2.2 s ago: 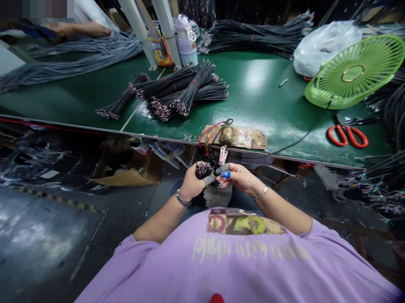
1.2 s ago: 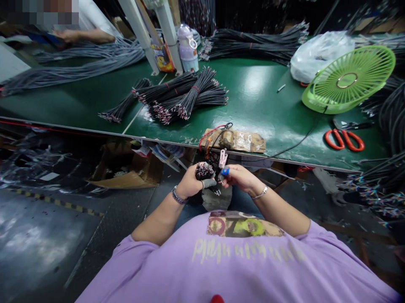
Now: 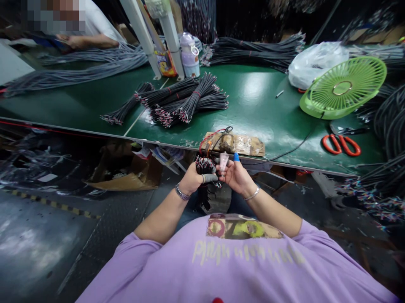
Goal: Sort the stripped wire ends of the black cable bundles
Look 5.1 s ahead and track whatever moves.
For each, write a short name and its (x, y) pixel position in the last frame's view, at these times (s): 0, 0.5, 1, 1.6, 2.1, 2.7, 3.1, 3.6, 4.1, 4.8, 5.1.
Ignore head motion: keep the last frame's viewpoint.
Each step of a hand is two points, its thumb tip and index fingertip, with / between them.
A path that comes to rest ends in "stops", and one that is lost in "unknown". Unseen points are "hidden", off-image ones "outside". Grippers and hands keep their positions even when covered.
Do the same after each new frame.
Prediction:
black cable bundle with stripped ends: (205, 167) (207, 174) (208, 176) (206, 176) (205, 173) (201, 170) (204, 166) (204, 172) (208, 174) (207, 177) (206, 178)
left hand: (219, 179)/(213, 172) (220, 185)/(216, 179) (222, 186)/(220, 179) (221, 184)/(219, 182) (218, 179)/(214, 174) (217, 179)/(211, 172) (220, 174)/(214, 168) (219, 181)/(214, 176) (222, 185)/(218, 171) (223, 185)/(222, 180) (222, 184)/(218, 182)
right hand: (236, 152)/(221, 162) (222, 177)/(223, 179) (220, 179)/(223, 178) (226, 176)/(224, 178) (221, 182)/(222, 179) (230, 154)/(221, 163) (227, 151)/(219, 159) (230, 161)/(222, 172) (215, 181)/(216, 175) (222, 180)/(221, 177) (224, 177)/(222, 177)

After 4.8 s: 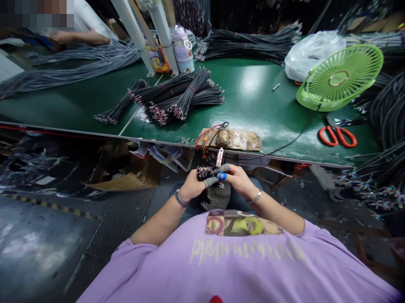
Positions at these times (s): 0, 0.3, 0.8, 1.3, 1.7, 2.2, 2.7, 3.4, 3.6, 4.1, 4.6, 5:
black cable bundle with stripped ends: (204, 173) (203, 174) (205, 176) (205, 175) (203, 175) (197, 165) (201, 165) (201, 169) (203, 169) (205, 170) (201, 171) (201, 172)
left hand: (220, 181)/(219, 176) (219, 180)/(216, 178) (216, 179)/(212, 180) (216, 179)/(212, 179) (217, 182)/(214, 176) (214, 171)/(207, 166) (216, 172)/(211, 166) (214, 173)/(212, 170) (215, 177)/(211, 167) (217, 179)/(212, 164) (215, 176)/(209, 169) (215, 177)/(209, 171)
right hand: (219, 176)/(218, 173) (221, 173)/(220, 173) (224, 172)/(221, 173) (221, 176)/(219, 173) (220, 177)/(221, 177) (225, 151)/(221, 162) (225, 144)/(216, 155) (226, 161)/(219, 170) (220, 172)/(216, 173) (214, 173)/(217, 173) (222, 168)/(221, 170) (221, 173)/(220, 172)

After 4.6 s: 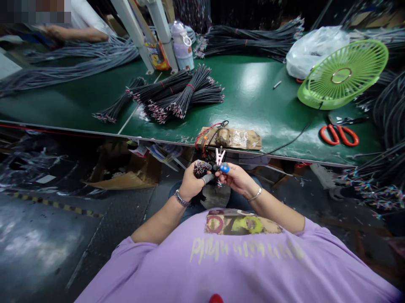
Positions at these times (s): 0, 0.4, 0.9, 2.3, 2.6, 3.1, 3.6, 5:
left hand: (214, 175)/(208, 168) (214, 176)/(209, 170) (215, 181)/(210, 172) (213, 173)/(209, 169) (214, 177)/(210, 165) (217, 178)/(215, 171) (216, 177)/(214, 176) (215, 175)/(213, 175)
right hand: (222, 168)/(221, 169) (220, 172)/(219, 171) (220, 173)/(221, 174) (224, 159)/(219, 170) (217, 173)/(216, 171) (216, 171)/(216, 171) (222, 171)/(219, 171) (225, 171)/(220, 171)

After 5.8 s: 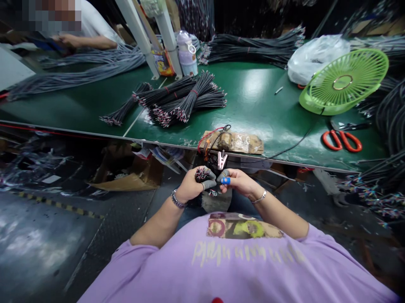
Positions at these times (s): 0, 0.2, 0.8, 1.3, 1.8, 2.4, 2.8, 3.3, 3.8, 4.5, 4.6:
black cable bundle with stripped ends: (202, 176) (197, 171) (199, 167) (198, 169) (198, 169) (207, 174) (206, 176) (206, 179) (205, 178) (208, 182) (208, 182)
left hand: (217, 185)/(213, 179) (214, 178)/(209, 174) (214, 171)/(210, 167) (214, 174)/(209, 171) (212, 177)/(206, 159) (217, 185)/(215, 169) (222, 183)/(219, 181) (216, 181)/(211, 181) (216, 180)/(211, 182) (207, 182)/(210, 182) (207, 183)/(209, 183)
right hand: (222, 180)/(222, 180) (229, 159)/(218, 167) (225, 150)/(218, 157) (229, 154)/(219, 163) (220, 168)/(220, 173) (212, 180)/(213, 176) (218, 178)/(220, 175) (222, 173)/(220, 174) (223, 174)/(220, 174) stops

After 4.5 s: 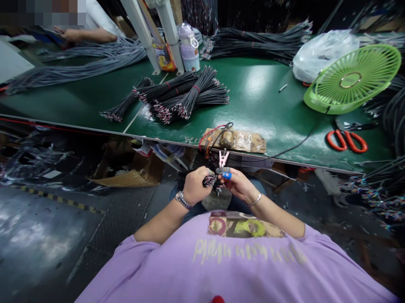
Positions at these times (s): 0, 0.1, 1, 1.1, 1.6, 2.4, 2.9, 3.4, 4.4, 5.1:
black cable bundle with stripped ends: (209, 180) (209, 180) (213, 187) (213, 187) (210, 183) (211, 185) (205, 182) (200, 174) (204, 177) (201, 172)
left hand: (207, 181)/(210, 181) (208, 181)/(210, 181) (212, 186)/(213, 185) (212, 184)/(213, 183) (209, 183)/(211, 181) (209, 183)/(211, 182) (216, 186)/(217, 183) (215, 175)/(214, 171) (217, 177)/(216, 175) (216, 178)/(214, 175)
right hand: (223, 175)/(221, 173) (223, 176)/(220, 173) (222, 177)/(222, 177) (223, 174)/(221, 175) (225, 173)/(221, 174) (223, 175)/(221, 177) (219, 182)/(223, 180) (228, 149)/(219, 158) (232, 156)/(224, 168) (218, 194)/(221, 195)

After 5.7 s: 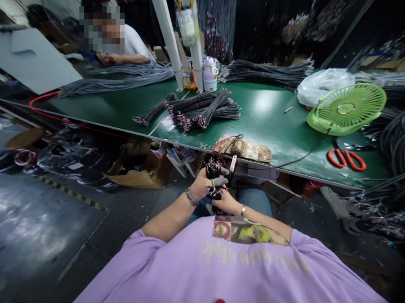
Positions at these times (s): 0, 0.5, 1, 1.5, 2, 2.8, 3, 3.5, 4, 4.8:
black cable bundle with stripped ends: (213, 173) (211, 178) (217, 178) (219, 177) (221, 178) (218, 177) (217, 174) (223, 181) (208, 171) (211, 164)
left hand: (228, 182)/(227, 174) (224, 188)/(221, 185) (227, 188)/(227, 180) (230, 185)/(229, 182) (230, 184)/(229, 179) (229, 184)/(228, 182) (230, 183)/(228, 181) (232, 188)/(232, 182) (223, 179)/(220, 175) (225, 172)/(222, 167)
right hand: (207, 202)/(208, 198) (213, 204)/(211, 194) (227, 186)/(226, 182) (231, 183)/(231, 180) (239, 178)/(236, 178) (235, 180)/(231, 178) (233, 181)/(231, 178) (234, 187)/(235, 189) (238, 163)/(231, 170) (238, 155)/(229, 162)

